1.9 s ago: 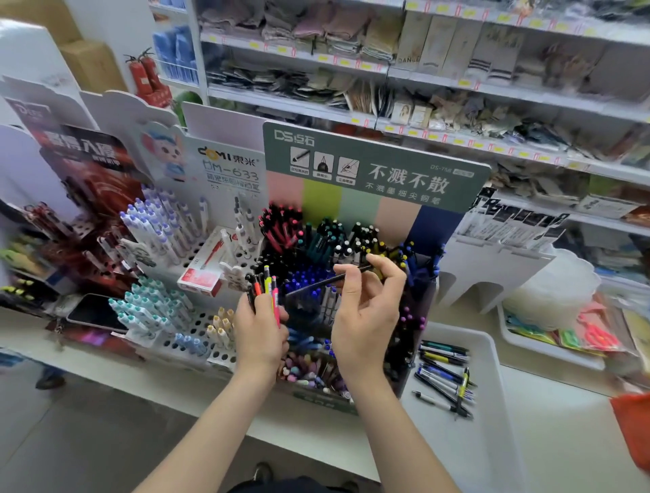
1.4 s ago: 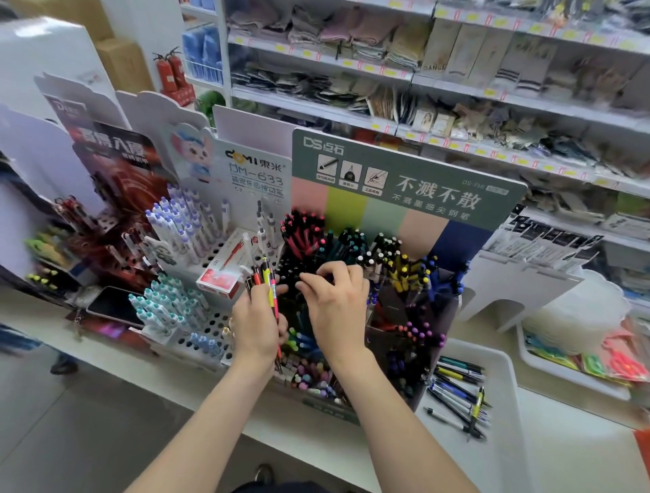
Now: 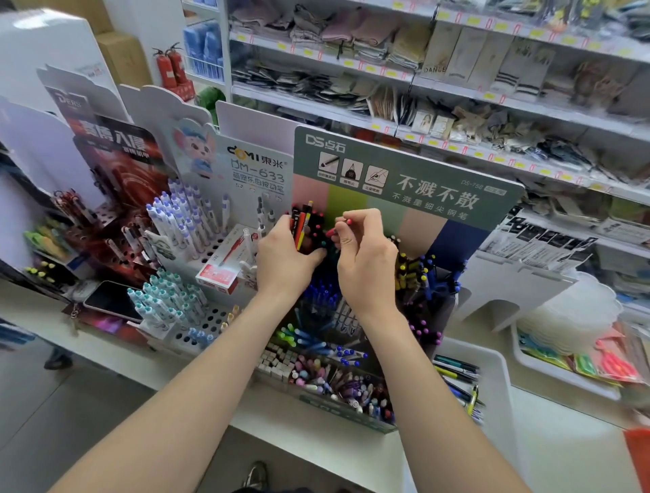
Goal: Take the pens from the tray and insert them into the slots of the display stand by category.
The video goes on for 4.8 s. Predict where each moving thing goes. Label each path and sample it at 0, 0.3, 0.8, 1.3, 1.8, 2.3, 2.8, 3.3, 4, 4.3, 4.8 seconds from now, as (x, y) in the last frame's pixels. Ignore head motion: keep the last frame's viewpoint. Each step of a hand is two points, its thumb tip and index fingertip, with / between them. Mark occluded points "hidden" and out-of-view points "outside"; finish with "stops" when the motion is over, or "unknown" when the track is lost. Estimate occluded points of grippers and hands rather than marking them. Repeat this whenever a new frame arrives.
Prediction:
small bunch of mixed pens: (300, 228) (292, 221) (278, 246) (279, 287) (342, 287) (359, 291) (377, 284) (375, 295) (366, 301) (367, 299) (372, 327)
pink pen: (335, 230) (336, 221) (308, 231) hidden hidden hidden hidden hidden hidden hidden hidden
yellow pen: (302, 234) (293, 231) (290, 239) (295, 273) (439, 277) (439, 266) hidden hidden hidden hidden hidden
orange-red pen: hidden hidden hidden hidden hidden hidden (380, 282) (375, 302) (412, 304) (388, 319) hidden
black pen: hidden hidden hidden hidden hidden hidden hidden hidden (369, 297) (372, 291) (379, 319)
left hand: (325, 247)/(305, 230) (303, 229)/(294, 222) (292, 240)/(286, 245) (287, 260)/(298, 265) (354, 288)/(360, 292) (371, 293)/(377, 295) (390, 294)/(387, 294) (380, 282)/(385, 279) (365, 308)/(374, 307) (372, 300)/(376, 307) (364, 317)/(380, 325)
right hand: (346, 222)/(349, 220) (353, 211)/(355, 209) (316, 216)/(316, 213) (319, 228)/(318, 233) (463, 269)/(467, 265) (450, 255)/(457, 242) (410, 260)/(410, 258) (418, 267)/(412, 253) (438, 295)/(437, 285) (396, 316)/(395, 305) (405, 305)/(401, 291)

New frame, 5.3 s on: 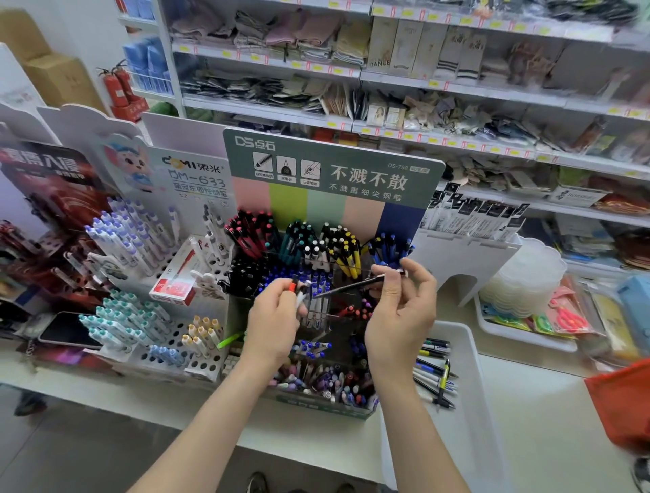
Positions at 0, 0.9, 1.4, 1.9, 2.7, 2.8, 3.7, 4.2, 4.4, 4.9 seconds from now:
small bunch of mixed pens: (298, 296) (223, 281) hidden hidden hidden hidden hidden hidden hidden hidden
orange-red pen: (291, 289) (219, 280) (346, 278) hidden hidden hidden hidden hidden hidden hidden
white pen with black grip: (301, 299) (232, 286) (309, 314) (316, 296) (359, 251) (353, 240) (322, 249) hidden hidden hidden
left hand: (289, 293)/(305, 299) (223, 287)/(232, 279) (307, 297)/(314, 300) (312, 298)/(324, 283) (301, 275)/(304, 256) (308, 269)/(306, 241) (316, 238)/(312, 226) (410, 339)/(404, 340) (420, 384)/(422, 386) (404, 410)/(404, 399)
right hand: (396, 272)/(402, 263) (262, 280)/(249, 258) (398, 258)/(389, 251) (355, 290)/(356, 295) (384, 237)/(378, 232) (369, 229)/(364, 223) (333, 246)/(333, 237) (439, 337)/(419, 330) (439, 378)/(430, 368) (449, 398)/(444, 380)

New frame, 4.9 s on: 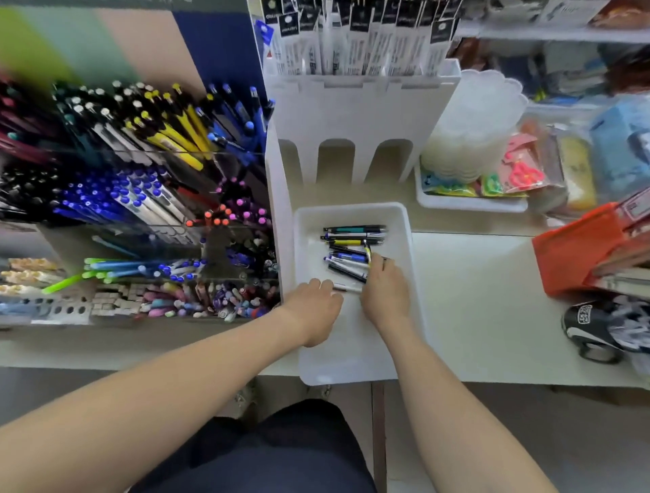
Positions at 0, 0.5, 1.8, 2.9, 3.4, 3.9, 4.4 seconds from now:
bunch of blue, yellow and black pens: (351, 254) (351, 249) (352, 281) (106, 267) outside outside outside
yellow pen: hidden hidden hidden (167, 223) (89, 230) (30, 229) outside
teal pen: hidden hidden hidden (206, 198) (125, 216) (71, 223) hidden
left hand: (323, 309)/(327, 297) (323, 296)/(326, 278) (332, 298)/(338, 292) (250, 202)/(240, 205) (147, 226)/(144, 215) (78, 236)/(99, 223) (23, 207)/(41, 195)
right hand: (379, 286)/(376, 267) (348, 282)/(353, 228) (355, 292)/(367, 285) (302, 240)/(261, 235) (181, 239)/(156, 233) (68, 193)/(42, 203) (102, 145)/(85, 128)

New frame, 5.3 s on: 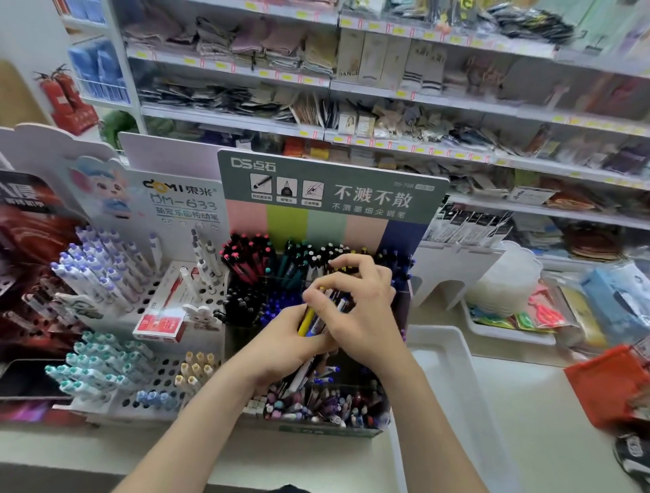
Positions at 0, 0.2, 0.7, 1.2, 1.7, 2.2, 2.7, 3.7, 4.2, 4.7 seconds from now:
bunch of blue, yellow and black pens: (317, 320) (317, 321) (323, 322) (312, 319) (260, 317) (259, 313) (269, 329) (265, 355) (266, 353) (280, 352)
yellow pen: (309, 317) (373, 264) (359, 276) hidden hidden hidden hidden hidden hidden hidden
teal pen: hidden (333, 324) (339, 320) (334, 313) (287, 265) (288, 269) hidden hidden hidden hidden
white pen with blue top: hidden hidden (333, 319) (326, 314) (273, 335) (272, 328) (283, 344) hidden hidden hidden
black pen: hidden hidden hidden hidden (267, 293) (267, 287) (283, 305) (277, 335) (279, 334) (299, 340)
left hand: (343, 336)/(333, 338) (335, 337)/(335, 289) (341, 334)/(335, 288) (331, 327)/(323, 284) (281, 311)/(266, 272) (277, 301)/(263, 267) (289, 323)/(283, 287) (283, 351)/(277, 315) (286, 349)/(279, 309) (299, 358)/(300, 346)
right hand: (309, 291)/(309, 291) (412, 242)/(400, 247) (366, 265)/(371, 262) (344, 289)/(336, 293) (291, 248)/(293, 235) (289, 258)/(293, 255) (301, 292)/(295, 306) (317, 377)/(311, 333) (315, 381)/(300, 363) (317, 330)/(313, 329)

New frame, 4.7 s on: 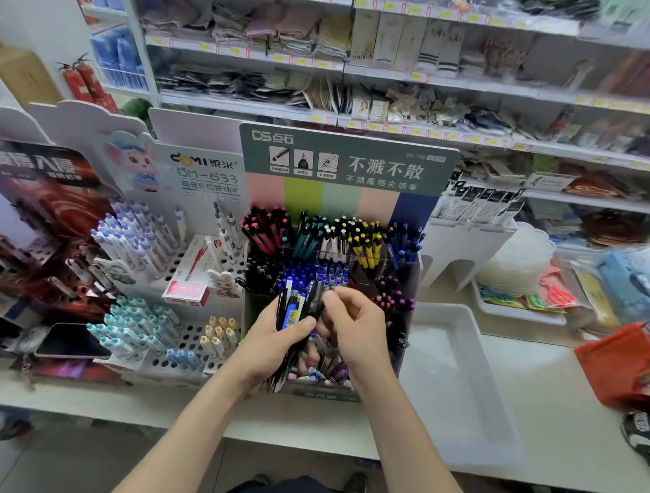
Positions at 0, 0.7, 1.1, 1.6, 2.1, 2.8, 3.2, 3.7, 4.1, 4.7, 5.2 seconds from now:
bunch of blue, yellow and black pens: (297, 313) (221, 304) (220, 292) (224, 301) (216, 296) (221, 297) (223, 298) (225, 319) (226, 303) (219, 308) (237, 315)
black pen: (314, 303) (261, 269) hidden hidden hidden hidden hidden hidden hidden hidden hidden
black pen: hidden (231, 290) (230, 278) (255, 280) hidden hidden hidden hidden hidden hidden hidden
black pen: hidden hidden hidden hidden (207, 293) (279, 261) (266, 265) hidden hidden hidden hidden
black pen: hidden hidden hidden hidden hidden (213, 292) (215, 300) (249, 276) (277, 256) hidden hidden
yellow pen: hidden hidden hidden hidden hidden hidden hidden hidden hidden (217, 324) (231, 332)
white pen with blue top: hidden hidden hidden hidden hidden hidden hidden hidden (224, 295) (217, 284) (234, 286)
left hand: (314, 319)/(315, 309) (241, 302)/(237, 296) (239, 290)/(240, 286) (244, 295)/(250, 298) (238, 295)/(241, 283) (243, 298)/(249, 287) (248, 299)/(246, 286) (240, 331)/(259, 312) (249, 304)/(244, 301) (224, 291)/(242, 287) (240, 293)/(255, 300)
right hand: (331, 293)/(327, 293) (266, 280)/(267, 269) (268, 287)/(267, 262) (266, 257)/(266, 253) (273, 265)/(276, 266) (321, 230)/(311, 233) (268, 261)/(272, 261) (223, 311)/(221, 308) (323, 237)/(320, 231) (247, 270)/(238, 266) (266, 281)/(254, 283)

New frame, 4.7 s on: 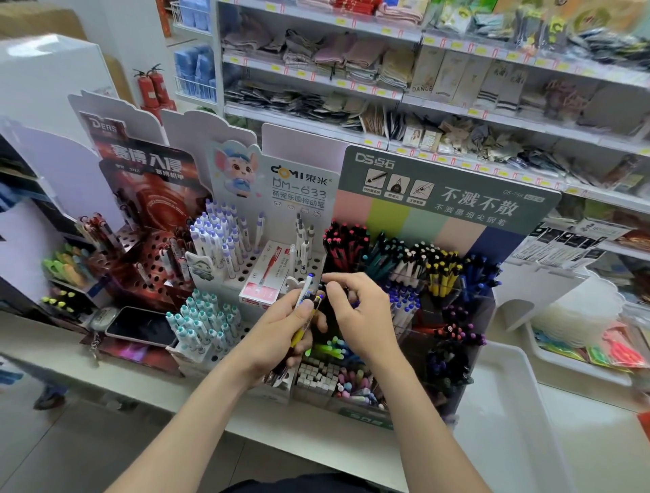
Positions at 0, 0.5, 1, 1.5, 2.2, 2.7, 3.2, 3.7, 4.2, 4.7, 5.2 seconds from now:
bunch of blue, yellow and black pens: (304, 316) (322, 325) (343, 325) (364, 306) (369, 303) (373, 309) (371, 319) hidden hidden hidden hidden
white pen with black grip: hidden (335, 313) (370, 303) (428, 266) (422, 260) hidden hidden hidden hidden hidden hidden
yellow pen: (301, 331) (316, 341) (335, 342) (361, 322) (367, 318) (370, 324) (370, 329) (489, 271) (464, 254) hidden hidden
white pen with blue top: (304, 293) (321, 297) (342, 300) (363, 282) (367, 280) (369, 285) (375, 291) (390, 299) (400, 290) (402, 294) (417, 300)
left hand: (311, 300)/(325, 298) (329, 304)/(338, 313) (354, 308)/(355, 320) (373, 291)/(380, 300) (378, 286)/(384, 296) (381, 291)/(387, 302) (376, 295)/(380, 313) (396, 292)/(395, 309) (406, 284)/(406, 301) (408, 283)/(408, 301) (413, 283)/(423, 306)
right hand: (334, 283)/(324, 277) (348, 295)/(337, 297) (391, 283)/(379, 285) (449, 259)/(448, 255) (428, 251)/(424, 234) (421, 263)/(421, 242) (386, 299)/(382, 302) (512, 265)/(509, 263) (483, 245)/(479, 244) (454, 273)/(461, 261) (422, 292)/(421, 292)

